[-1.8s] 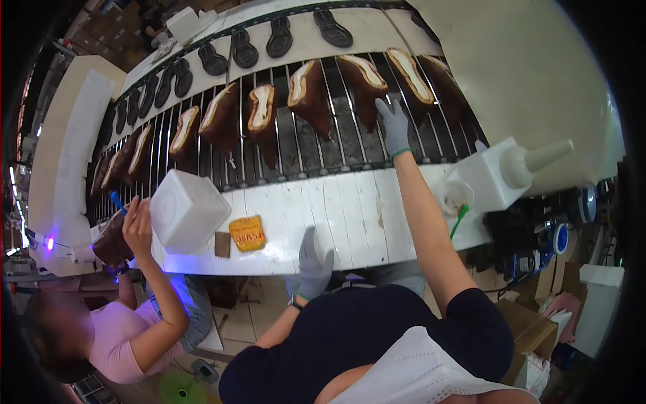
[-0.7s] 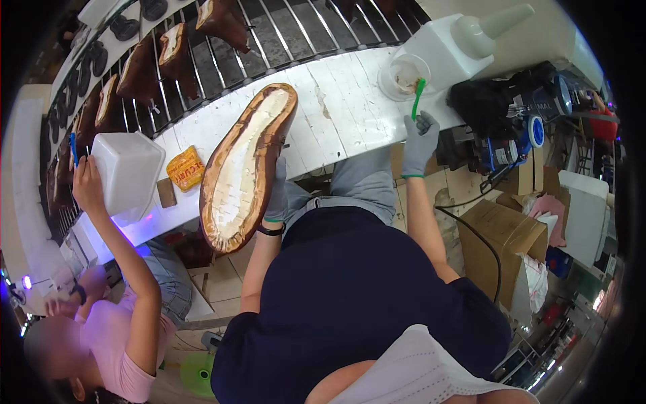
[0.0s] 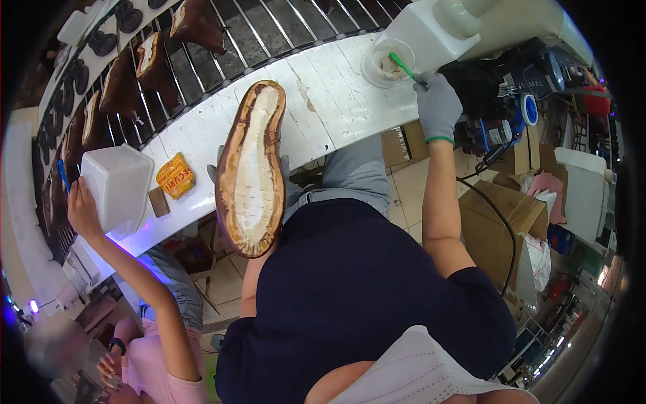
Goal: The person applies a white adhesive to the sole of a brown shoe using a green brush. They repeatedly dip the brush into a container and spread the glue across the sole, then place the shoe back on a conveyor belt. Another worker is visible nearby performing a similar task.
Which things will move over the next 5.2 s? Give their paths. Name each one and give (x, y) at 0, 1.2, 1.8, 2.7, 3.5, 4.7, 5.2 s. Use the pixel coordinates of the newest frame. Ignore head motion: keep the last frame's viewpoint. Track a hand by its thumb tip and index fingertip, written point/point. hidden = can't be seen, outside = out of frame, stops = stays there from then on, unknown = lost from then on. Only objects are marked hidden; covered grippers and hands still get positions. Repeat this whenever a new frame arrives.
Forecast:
green brush: (406, 70) (409, 74) (351, 82) (303, 151) (317, 126) (296, 166) (286, 203)
brown leather boot: (251, 169) (264, 170) (288, 158) (309, 156) (320, 152) (313, 145) (312, 150)
left hand: (107, 179)/(92, 168) (79, 192)/(70, 181) (294, 163)/(266, 152) (298, 154)/(256, 155) (298, 156)/(272, 154) (296, 153)/(259, 135) (309, 177)/(271, 128)
right hand: (417, 84)/(420, 80) (415, 88)/(410, 81) (371, 104)/(358, 93) (333, 157)/(321, 145) (336, 122)/(335, 123) (332, 160)/(320, 152) (322, 185)/(305, 172)

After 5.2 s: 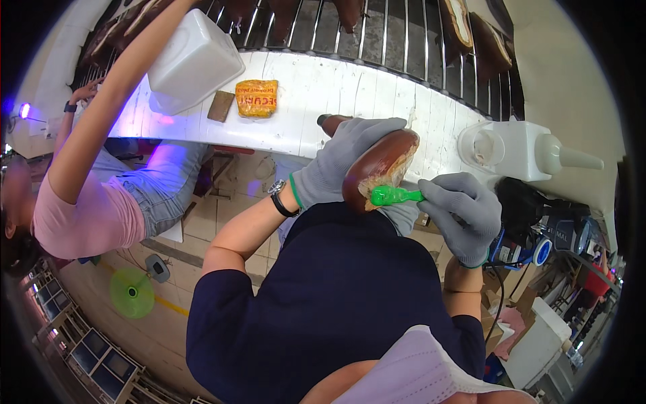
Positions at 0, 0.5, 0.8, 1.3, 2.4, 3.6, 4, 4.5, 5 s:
green brush: (404, 196) (432, 96) (422, 107) (422, 123) (476, 159) (440, 117) (445, 74) (444, 64) (433, 108)
brown leather boot: (378, 165) (400, 117) (399, 103) (385, 92) (327, 111) (396, 126) (392, 122) (389, 123) (381, 132)
left hand: (391, 187)/(403, 131) (373, 159)/(408, 119) (373, 133)/(412, 112) (359, 112)/(390, 86) (325, 101)/(343, 92) (390, 118)/(389, 77) (395, 139)/(382, 70) (394, 129)/(388, 73) (380, 108)/(385, 79)
right hand: (419, 202)/(422, 185) (458, 117)/(460, 97) (451, 119)/(449, 107) (444, 131)/(443, 122) (479, 170)/(471, 168) (454, 138)/(454, 118) (458, 101)/(458, 80) (469, 85)/(460, 70) (460, 119)/(453, 105)

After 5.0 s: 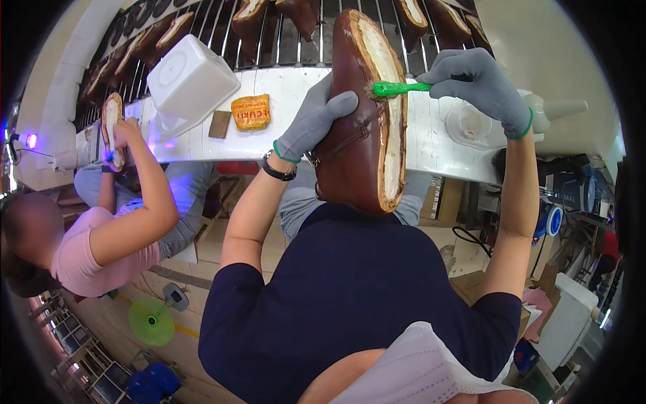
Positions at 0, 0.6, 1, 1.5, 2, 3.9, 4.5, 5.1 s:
green brush: (406, 88) (410, 178) (411, 153) (408, 127) (415, 161) (420, 144) (425, 145) (417, 129)
brown leather boot: (363, 119) (362, 120) (361, 120) (360, 122) (366, 141) (373, 160) (375, 171) (371, 159)
right hand: (433, 92)/(424, 81) (433, 173)/(423, 159) (437, 152)/(428, 142) (437, 131)/(425, 121) (438, 159)/(424, 145) (443, 142)/(430, 129) (447, 140)/(432, 128) (442, 135)/(431, 116)

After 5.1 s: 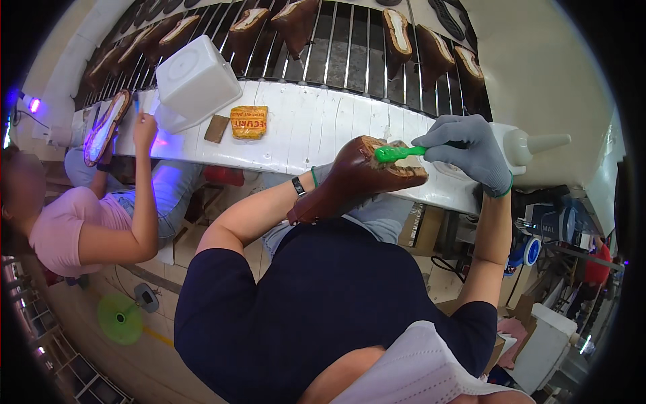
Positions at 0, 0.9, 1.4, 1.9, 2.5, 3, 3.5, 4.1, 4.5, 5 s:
green brush: (404, 153) (436, 113) (407, 150) (407, 161) (414, 172) (400, 162) (407, 176) (410, 141) (385, 104) (358, 123)
brown leather boot: (358, 177) (362, 175) (359, 157) (361, 168) (361, 171) (362, 157) (360, 152) (343, 136) (350, 129) (352, 130)
left hand: (416, 184)/(412, 163) (400, 192)/(415, 175) (363, 108)/(372, 126) (367, 122)/(375, 137) (374, 176)/(383, 154) (348, 107)/(360, 121) (351, 107)/(357, 112) (348, 124)/(333, 101) (332, 183)/(333, 133) (325, 181)/(330, 128)
right hand: (427, 159)/(418, 141) (465, 125)/(456, 116) (432, 156)/(424, 144) (432, 160)/(424, 149) (433, 171)/(424, 159) (424, 165)/(419, 157) (425, 179)/(420, 167) (416, 163)/(408, 162) (390, 119)/(386, 119) (365, 139)/(366, 140)

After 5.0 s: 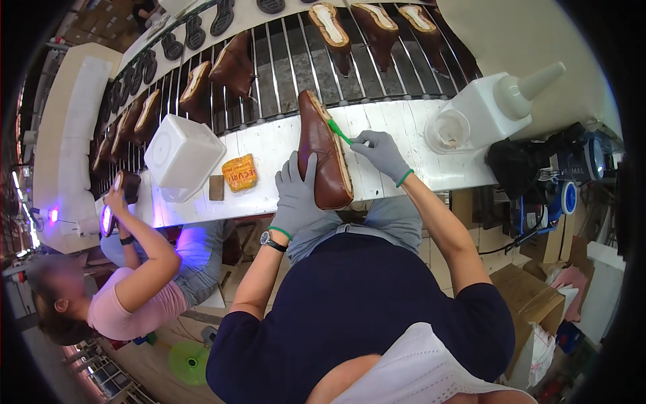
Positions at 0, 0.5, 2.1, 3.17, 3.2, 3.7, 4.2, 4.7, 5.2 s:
green brush: (341, 133) (367, 146) (388, 25) (458, 134) (458, 135) (457, 136) (465, 141) (371, 190) (380, 146)
brown leather boot: (324, 154) (320, 150) (273, 51) (270, 59) stops
brown leather boot: (376, 30) (376, 30) (364, 20) (318, 173) (318, 175) (313, 180) (330, 179) (333, 179) (324, 175)
left hand: (328, 202)/(311, 153) (319, 200)/(301, 144) (291, 71)/(265, 72) (336, 173)/(318, 152) (336, 176)/(317, 156) (344, 186)/(323, 160) (318, 183)/(340, 171) (356, 193)/(340, 166) (365, 187)/(337, 176)
right hand: (353, 147)/(356, 147) (378, 151)/(368, 156) (369, 34)/(390, 34) (465, 150)/(471, 150) (464, 147)/(471, 148) (463, 143)/(471, 145) (470, 154)/(458, 150) (387, 199)/(382, 187) (395, 162)/(394, 157)

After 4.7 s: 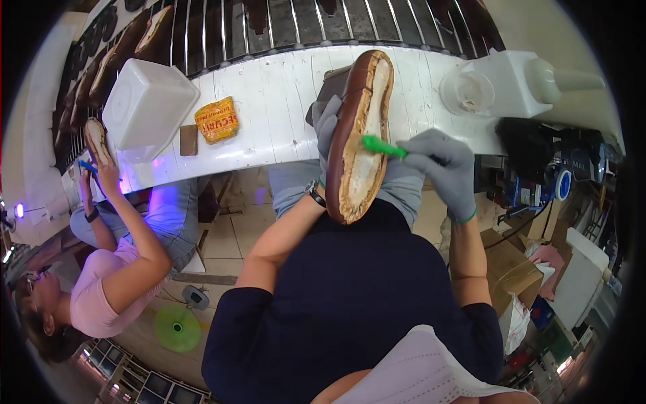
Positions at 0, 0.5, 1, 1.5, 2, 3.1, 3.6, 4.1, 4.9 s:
green brush: (387, 148) (394, 97) (397, 79) (399, 91) (364, 201) (390, 100) (391, 94) (473, 100) (454, 77)
brown leather boot: (357, 136) (362, 139) (359, 139) (361, 138) (357, 142) (371, 111) (378, 92) (302, 65) (325, 106)
left hand: (360, 147)/(343, 115) (371, 142)/(341, 128) (371, 143)/(333, 125) (372, 142)/(345, 124) (378, 141)/(340, 123) (359, 167)/(385, 99) (358, 134)/(382, 86) (290, 87)/(286, 58) (287, 77)/(322, 72)
right hand: (405, 161)/(400, 146) (410, 118)/(409, 111) (415, 99)/(414, 98) (417, 112)/(415, 113) (389, 200)/(385, 190) (436, 110)/(430, 89) (439, 102)/(435, 84) (483, 114)/(483, 118) (461, 102)/(448, 94)

